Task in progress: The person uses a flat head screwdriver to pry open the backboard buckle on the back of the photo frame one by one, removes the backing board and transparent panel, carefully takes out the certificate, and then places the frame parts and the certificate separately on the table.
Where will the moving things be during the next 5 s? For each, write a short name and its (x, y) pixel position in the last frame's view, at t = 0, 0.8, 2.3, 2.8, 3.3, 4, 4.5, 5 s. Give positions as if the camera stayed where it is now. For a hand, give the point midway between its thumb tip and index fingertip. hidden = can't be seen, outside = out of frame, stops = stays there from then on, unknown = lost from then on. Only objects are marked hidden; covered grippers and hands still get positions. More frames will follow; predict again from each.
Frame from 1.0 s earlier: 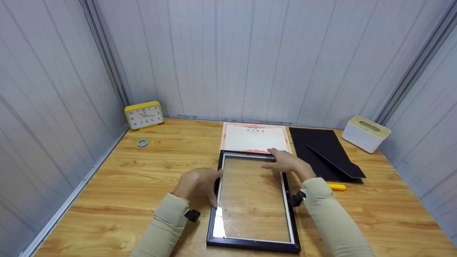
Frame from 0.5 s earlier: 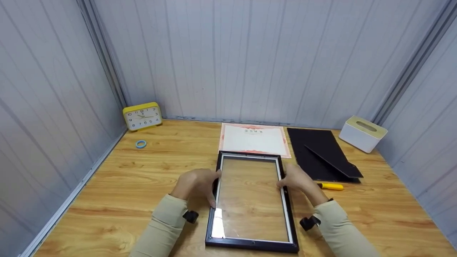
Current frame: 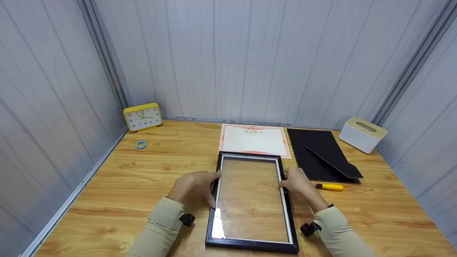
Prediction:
left hand: (218, 186) (218, 186) (218, 186) (218, 171) (222, 178) stops

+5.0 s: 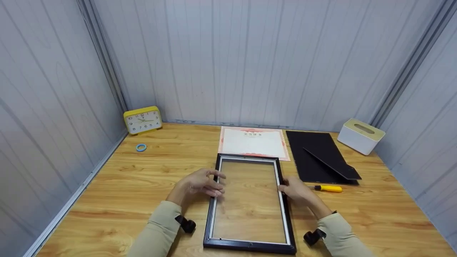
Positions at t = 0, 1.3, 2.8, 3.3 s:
transparent panel: (247, 197) (212, 175) (179, 164) hidden
left hand: (221, 180) (196, 145) (162, 140) unknown

